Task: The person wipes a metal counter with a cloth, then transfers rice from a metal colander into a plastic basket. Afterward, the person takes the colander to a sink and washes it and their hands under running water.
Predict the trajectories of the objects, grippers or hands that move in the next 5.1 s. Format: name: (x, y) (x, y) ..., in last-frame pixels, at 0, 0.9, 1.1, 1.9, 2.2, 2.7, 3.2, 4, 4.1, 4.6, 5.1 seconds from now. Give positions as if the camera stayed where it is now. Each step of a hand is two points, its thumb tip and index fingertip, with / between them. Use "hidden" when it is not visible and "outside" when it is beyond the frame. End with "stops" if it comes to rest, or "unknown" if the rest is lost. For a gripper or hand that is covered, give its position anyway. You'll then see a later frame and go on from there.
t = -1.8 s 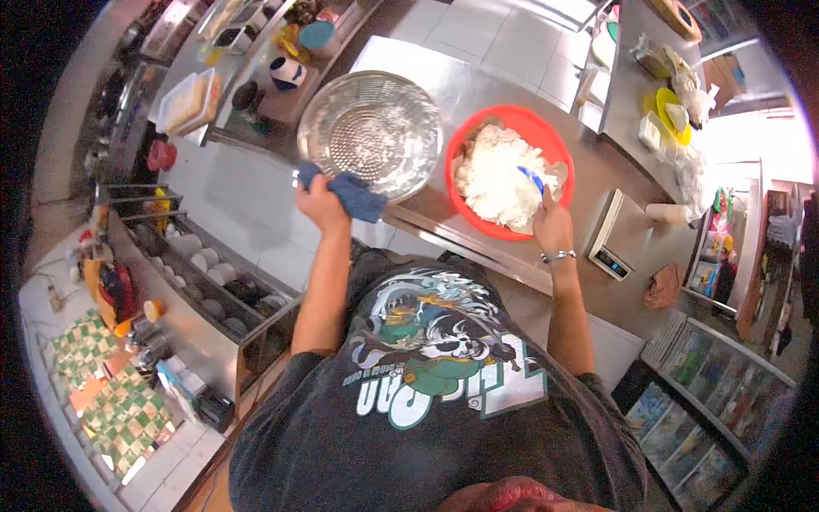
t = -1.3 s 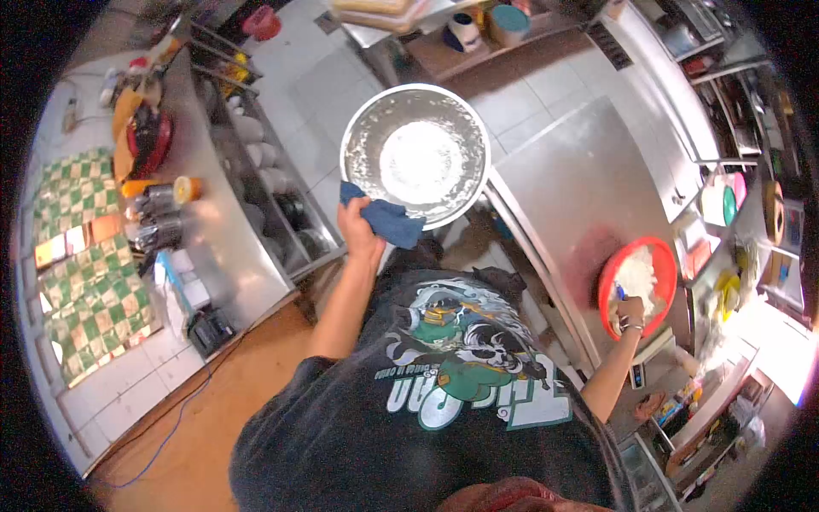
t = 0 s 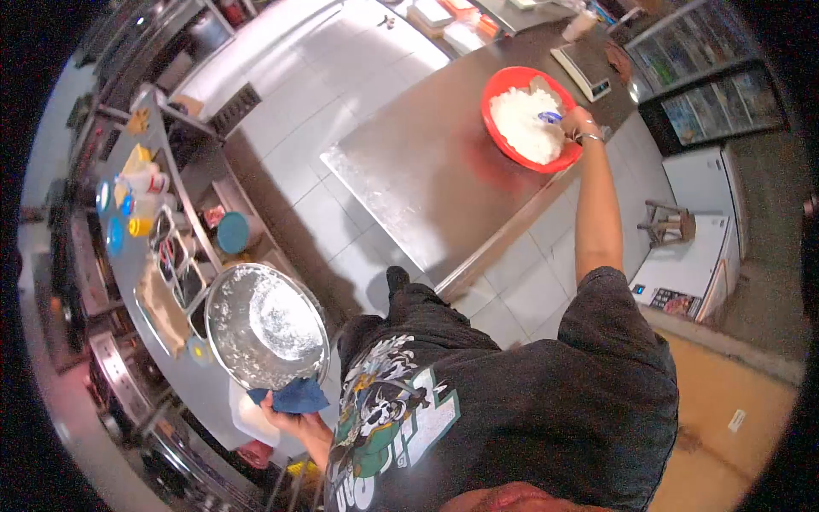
metal colander: (266, 326) (292, 351) (276, 335) (285, 235) (212, 220) (124, 174) (122, 139) (120, 118) (115, 117) (118, 109) (122, 88)
blue cloth: (294, 396) (302, 407) (285, 397) (280, 268) (228, 268) (141, 215) (138, 175) (138, 147) (130, 148) (128, 135) (126, 110)
blue-handled rice paddle: (550, 116) (617, 224) (620, 259) hidden hidden hidden hidden hidden hidden hidden hidden
left hand: (268, 399)/(268, 384) (297, 416)/(267, 396) (259, 394)/(265, 383) (265, 260)/(262, 261) (212, 265)/(211, 265) (128, 221)/(129, 215) (127, 183)/(129, 177) (125, 155)/(126, 155) (118, 155)/(120, 154) (117, 142)/(120, 140) (117, 115)/(120, 115)
right hand: (556, 124)/(564, 120) (617, 236)/(622, 234) (616, 271)/(620, 271) (477, 277)/(486, 268) (321, 147)/(320, 136) (298, 114)/(300, 108) (295, 57)/(296, 53) (294, 33)/(295, 32) (286, 35)/(289, 34) (230, 35)/(234, 33) (185, 24)/(189, 23)

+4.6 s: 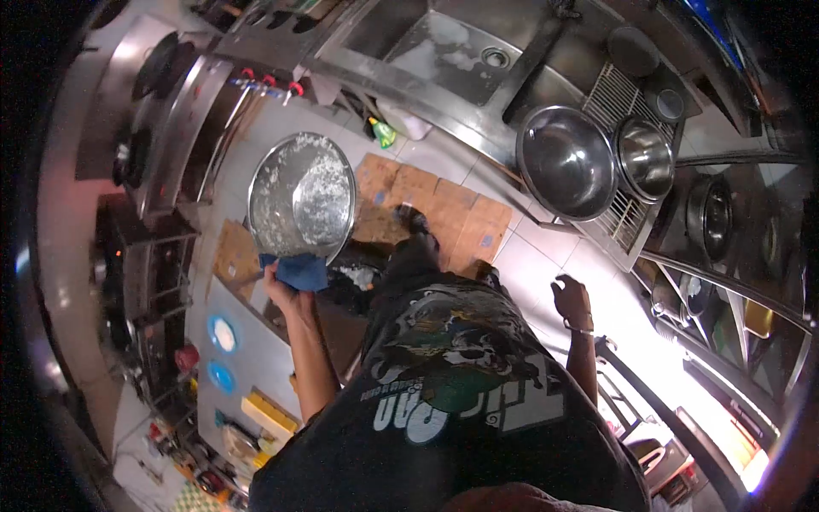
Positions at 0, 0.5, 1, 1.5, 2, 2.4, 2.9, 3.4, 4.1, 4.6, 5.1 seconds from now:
metal colander: (302, 198) (344, 78) (461, 52) (483, 53) stops
blue cloth: (299, 271) (320, 123) (450, 41) (463, 48) (358, 50) (251, 245) (257, 372) hidden hidden hidden hidden
large steel bowl: (566, 163) (566, 163) (566, 163) (566, 163) (566, 163) (566, 163) (566, 163) (566, 163) (566, 163) (575, 168) (561, 122)
left hand: (273, 265)/(279, 252) (297, 127)/(305, 125) (439, 51)/(434, 55) (459, 65)/(460, 72) (369, 101)/(375, 101) (255, 248)/(262, 251) (249, 383)/(253, 375) (271, 151)/(273, 150) outside/(513, 1) outside/(518, 2) outside
right hand: (552, 285)/(557, 278) (556, 185)/(560, 182) (586, 10)/(591, 19) (546, 6)/(557, 11) (539, 11)/(554, 9) outside outside outside (546, 16)/(563, 11) (602, 220)/(622, 240) (569, 176)/(573, 174)

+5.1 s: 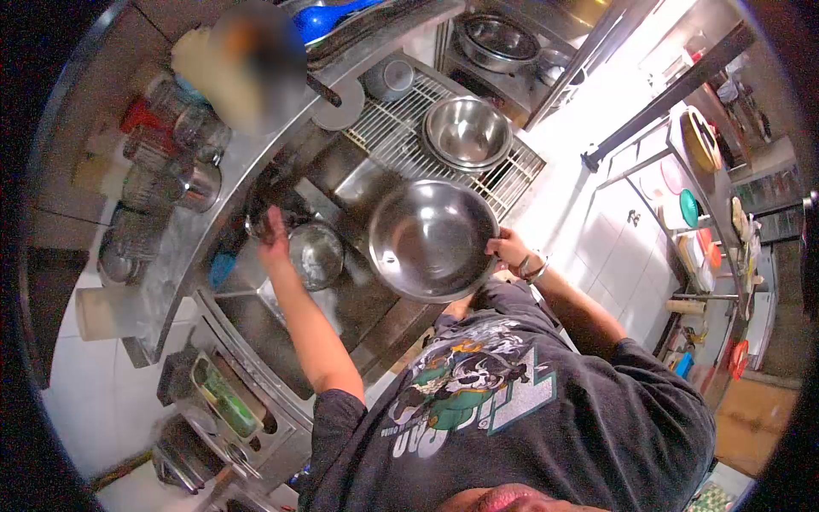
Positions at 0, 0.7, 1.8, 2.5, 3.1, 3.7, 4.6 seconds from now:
large steel bowl: (433, 239) (498, 34) (492, 44) (492, 44) (492, 44) hidden hidden
small steel bowls stack: (467, 133) (467, 133) (474, 91) (484, 41) (494, 45) stops
left hand: (259, 230)/(263, 214) (296, 315)/(299, 318) (426, 428)/(425, 433) (452, 447)/(447, 461) (367, 412)/(368, 418) (327, 417)/(336, 430) (269, 342)/(259, 351)
right hand: (488, 246)/(484, 239) (509, 50)/(504, 50) (497, 114)/(497, 103) (480, 67)/(480, 60) (344, 203)/(333, 204) (292, 236)/(286, 242) (270, 248)/(266, 252)

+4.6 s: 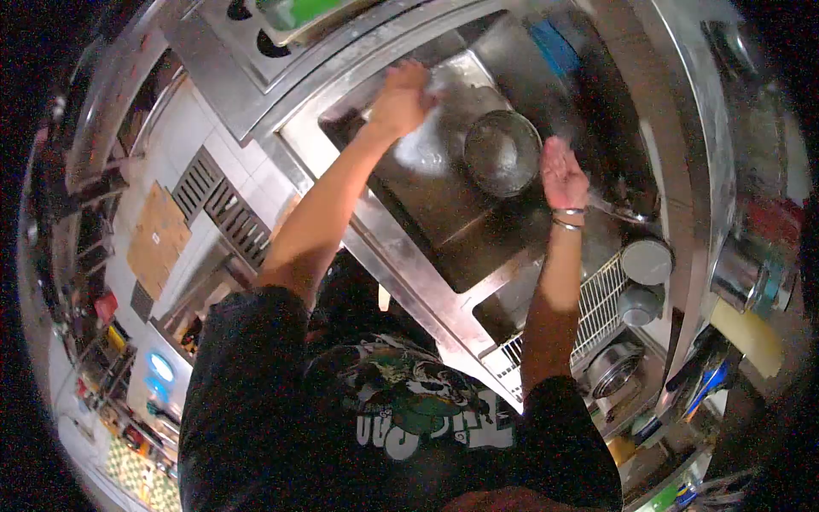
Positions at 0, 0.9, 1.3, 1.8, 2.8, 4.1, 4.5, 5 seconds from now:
left hand: (434, 91)/(419, 64) (367, 101)/(345, 82) (498, 137)/(497, 133) (496, 175)/(498, 173) (328, 142)/(290, 130) (567, 157)/(585, 164) (588, 181)/(596, 202) (596, 176)/(606, 189)
right hand: (571, 155)/(568, 147) (464, 95)/(446, 90) (572, 171)/(573, 168) (494, 173)/(501, 167) (464, 191)/(476, 187) (603, 191)/(592, 177) (572, 130)/(559, 122) (604, 182)/(605, 183)

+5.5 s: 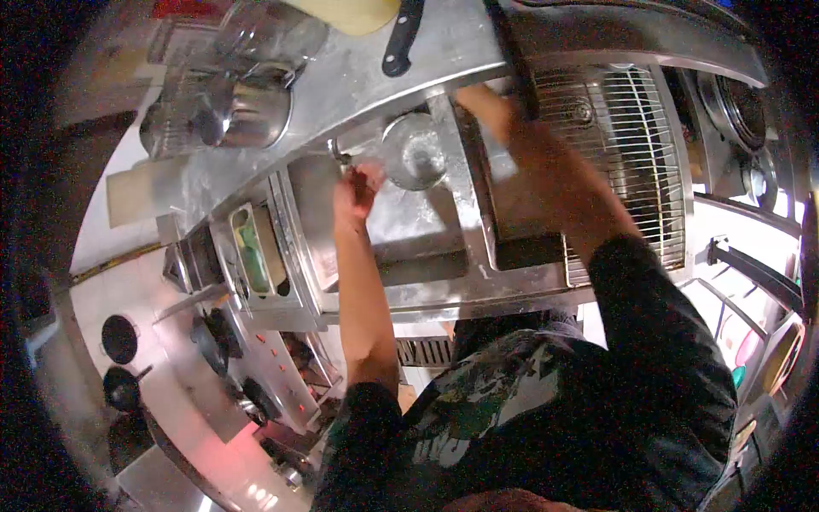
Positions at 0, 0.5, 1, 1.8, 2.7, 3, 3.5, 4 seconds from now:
left hand: (347, 168)/(357, 163) (376, 260)/(375, 258) (433, 209)/(456, 175) (427, 277)/(461, 260) (374, 313)/(383, 295) (475, 387)/(499, 379) (541, 445)/(561, 440) (614, 463)/(626, 456)
right hand: (444, 113)/(452, 96) (440, 110)/(454, 81) (436, 184)/(439, 181) (451, 224)/(457, 221) (493, 390)/(516, 386) (479, 440)/(493, 444) (499, 417)/(507, 417) (543, 442)/(546, 442)

